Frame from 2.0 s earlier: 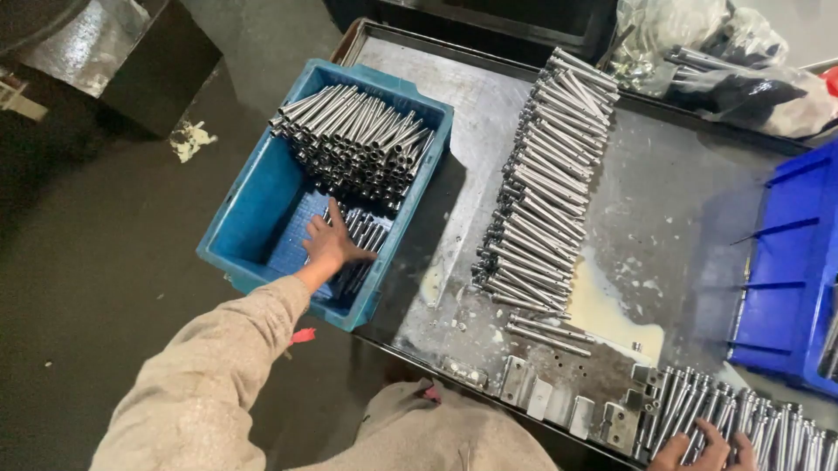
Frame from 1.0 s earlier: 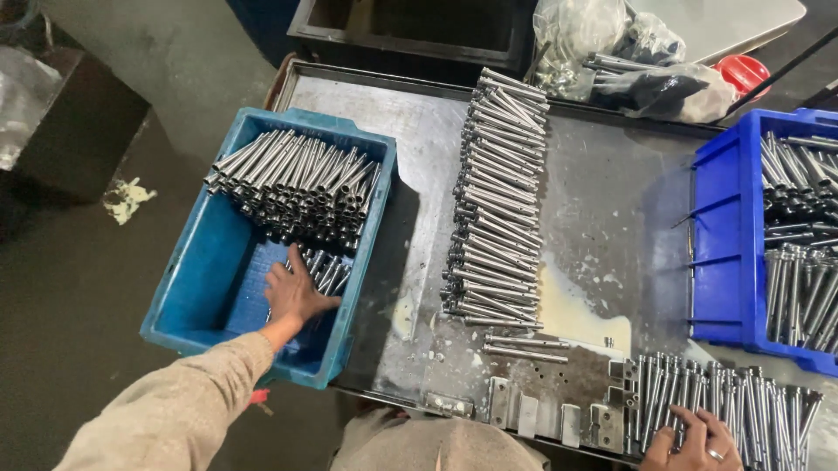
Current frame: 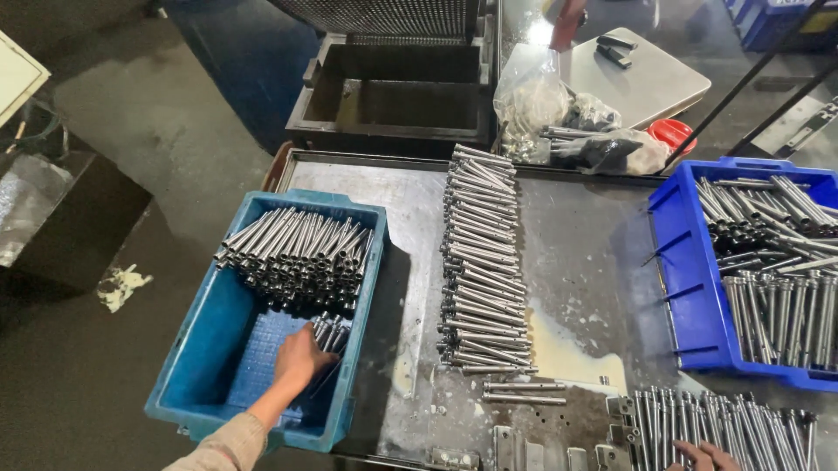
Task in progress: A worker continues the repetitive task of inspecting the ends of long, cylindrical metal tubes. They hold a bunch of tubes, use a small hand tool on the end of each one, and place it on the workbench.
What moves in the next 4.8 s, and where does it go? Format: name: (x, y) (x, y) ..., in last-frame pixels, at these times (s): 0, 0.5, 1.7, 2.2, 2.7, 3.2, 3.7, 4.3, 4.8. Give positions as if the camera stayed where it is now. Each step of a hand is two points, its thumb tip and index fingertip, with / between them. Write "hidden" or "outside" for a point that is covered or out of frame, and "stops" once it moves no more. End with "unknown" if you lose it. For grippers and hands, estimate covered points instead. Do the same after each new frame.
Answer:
bunch of metal tubes: (327, 339) (312, 358) (454, 416) (470, 435) (438, 416) (448, 405) (475, 425) (472, 431) (457, 432)
steel tube: hidden hidden hidden (507, 421) outside outside outside hidden hidden
left hand: (338, 360)/(314, 340) (346, 352)/(302, 338) (485, 417)/(468, 402) (501, 436)/(483, 415) (470, 416)/(455, 392) (479, 412)/(464, 394) (502, 429)/(484, 407) (495, 422)/(477, 405) (489, 422)/(470, 404)
right hand: (672, 461)/(677, 440) (690, 470)/(688, 450) (573, 456)/(570, 443) (503, 430)/(497, 422) outside outside outside (702, 436)/(742, 427) (507, 424)/(497, 419)

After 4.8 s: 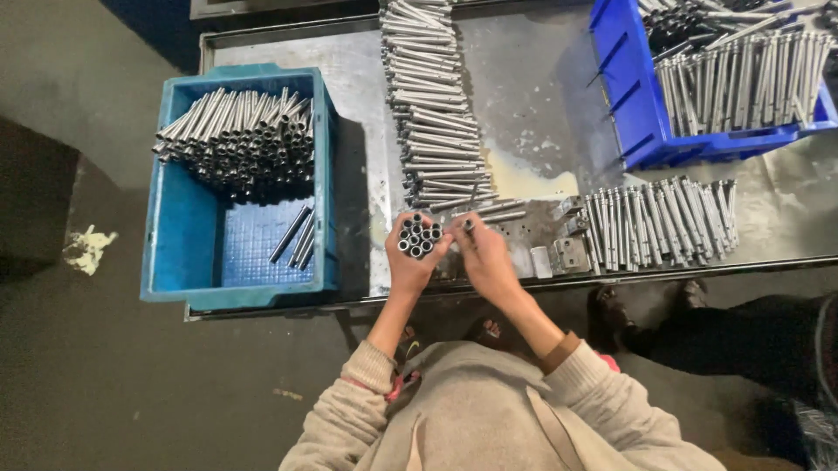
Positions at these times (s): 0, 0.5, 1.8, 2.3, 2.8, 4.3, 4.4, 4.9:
steel tube: (469, 229) (436, 322) (640, 225) (673, 211) (673, 211) hidden hidden hidden
steel tube: hidden hidden hidden (451, 225) (440, 304) (520, 288) (541, 297) hidden
right hand: (465, 233)/(456, 231) (436, 282)/(424, 304) (613, 227)/(627, 216) (456, 249)/(454, 233) (437, 289)/(428, 309) (493, 288)/(496, 285) (521, 289)/(521, 283) (484, 251)/(485, 221)

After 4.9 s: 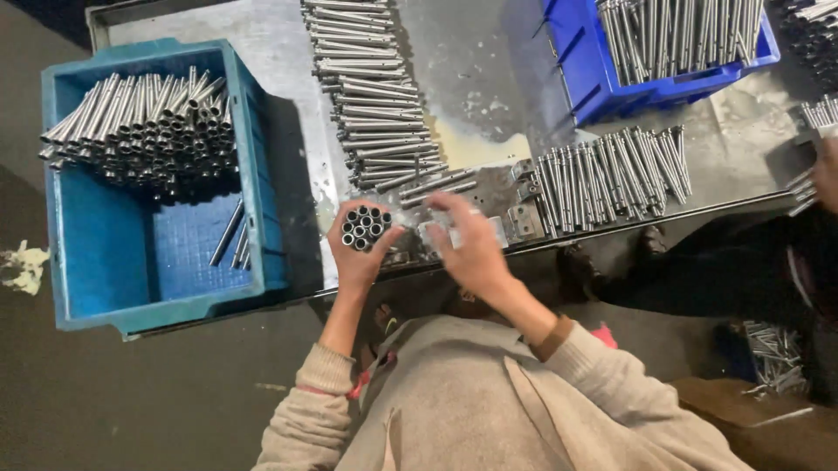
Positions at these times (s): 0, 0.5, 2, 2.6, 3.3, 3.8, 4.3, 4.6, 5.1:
bunch of metal tubes: (364, 229) (343, 221) (364, 220) (348, 225) (357, 218) (350, 224) (353, 225) (348, 214) (364, 220)
steel tube: hidden (391, 289) (472, 254) hidden hidden hidden hidden hidden hidden
steel tube: hidden hidden hidden hidden (378, 267) (388, 287) (389, 288) (377, 319) (470, 238)
left hand: (402, 222)/(375, 209) (372, 213)/(365, 205) (390, 215)/(381, 208) (380, 219)/(370, 216) (386, 214)/(373, 208) (378, 219)/(362, 204) (380, 216)/(368, 206) (376, 209)/(369, 208) (390, 211)/(380, 209)
right hand: (434, 227)/(431, 195) (392, 280)/(384, 299) (448, 252)/(449, 248) (561, 168)/(596, 138) (382, 276)/(381, 258) (388, 272)/(377, 293) (389, 275)/(384, 299) (371, 318)/(366, 319) (446, 245)/(450, 242)

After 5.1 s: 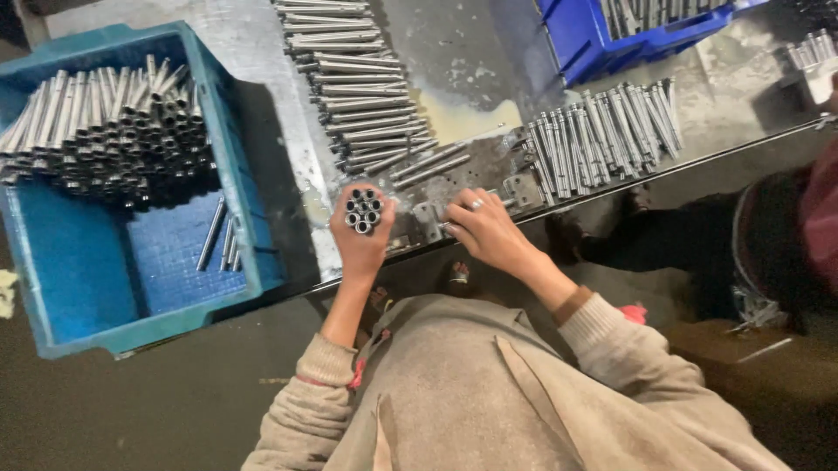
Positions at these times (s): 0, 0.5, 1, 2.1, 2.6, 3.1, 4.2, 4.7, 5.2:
bunch of metal tubes: (363, 211) (353, 210) (360, 213) (345, 215) (358, 211) (360, 221) (350, 213) (356, 223) (373, 219)
steel tube: hidden hidden (401, 202) (394, 293) (448, 246) (471, 231) hidden hidden hidden
steel tube: hidden hidden hidden hidden hidden hidden (390, 227) (393, 244) (419, 207)
left hand: (389, 199)/(379, 197) (380, 197)/(374, 198) (392, 200)/(382, 197) (373, 197)/(369, 204) (381, 201)/(378, 201) (383, 200)/(384, 203) (375, 199)/(369, 197) (380, 210)/(375, 202) (396, 213)/(386, 203)
right hand: (447, 228)/(451, 225) (571, 132)/(598, 100) (405, 210)/(391, 201) (392, 266)/(386, 288) (445, 253)/(433, 242) (448, 241)/(452, 239) (384, 243)/(383, 231) (391, 236)/(383, 227) (405, 204)/(394, 195)

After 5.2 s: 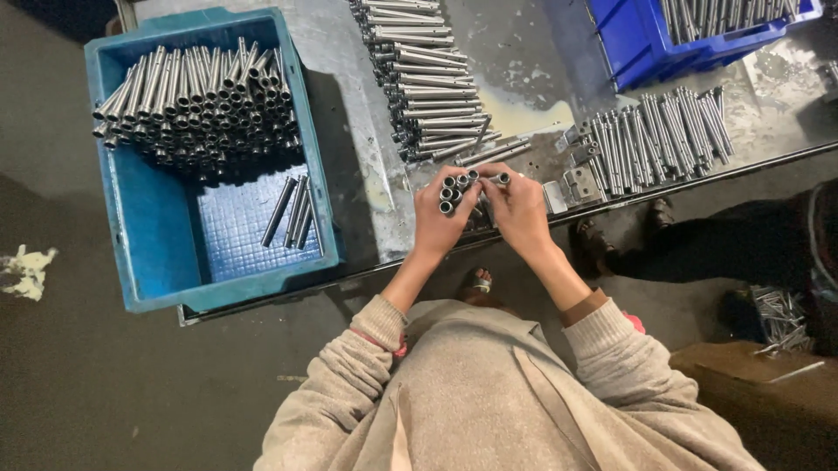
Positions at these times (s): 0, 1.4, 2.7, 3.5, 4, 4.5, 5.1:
bunch of metal tubes: (456, 191) (441, 188) (427, 186) (438, 196) (454, 197) (432, 189) (434, 192)
steel tube: (499, 182) (492, 259) (537, 207) (622, 196) hidden hidden hidden
steel tube: hidden hidden hidden hidden (483, 189) (486, 237) (469, 274)
left hand: (478, 186)/(471, 175) (461, 169)/(464, 163) (448, 168)/(449, 167) (458, 174)/(461, 170) (481, 183)/(475, 166) (452, 175)/(457, 167) (455, 172)/(460, 166)
right hand: (485, 179)/(476, 170) (490, 243)/(482, 271) (510, 217)/(511, 212) (601, 192)/(597, 188) (500, 195)/(494, 166) (488, 238)/(472, 253) (459, 237)/(451, 256)

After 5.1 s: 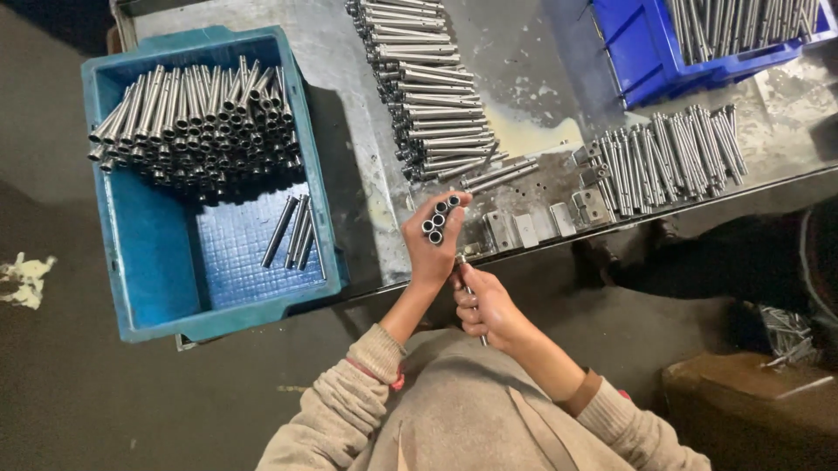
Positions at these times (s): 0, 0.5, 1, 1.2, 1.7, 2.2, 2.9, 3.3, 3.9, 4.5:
bunch of metal tubes: (439, 221) (441, 216) (437, 213) (442, 223) (445, 219) (451, 222) (435, 218) (436, 215) (431, 221) (458, 238)
steel tube: (473, 301) (469, 297) (493, 286) (558, 226) (576, 250) hidden hidden hidden hidden hidden
steel tube: hidden hidden hidden hidden hidden hidden (464, 288) (453, 307) (539, 223) hidden
left hand: (461, 201)/(466, 195) (469, 200)/(466, 196) (464, 195)/(466, 195) (465, 201)/(471, 198) (467, 201)/(470, 194) (480, 207)/(474, 189) (461, 200)/(455, 191) (453, 202)/(461, 194) (440, 199)/(456, 201) (463, 197)/(478, 204)
right hand: (462, 262)/(455, 282) (459, 255)/(456, 281) (492, 293)/(481, 279) (536, 235)/(531, 225) (552, 251)/(550, 245) (551, 188)/(550, 166) (464, 272)/(456, 294) (460, 312)/(455, 312) (513, 237)/(514, 230) (652, 144)/(679, 116)

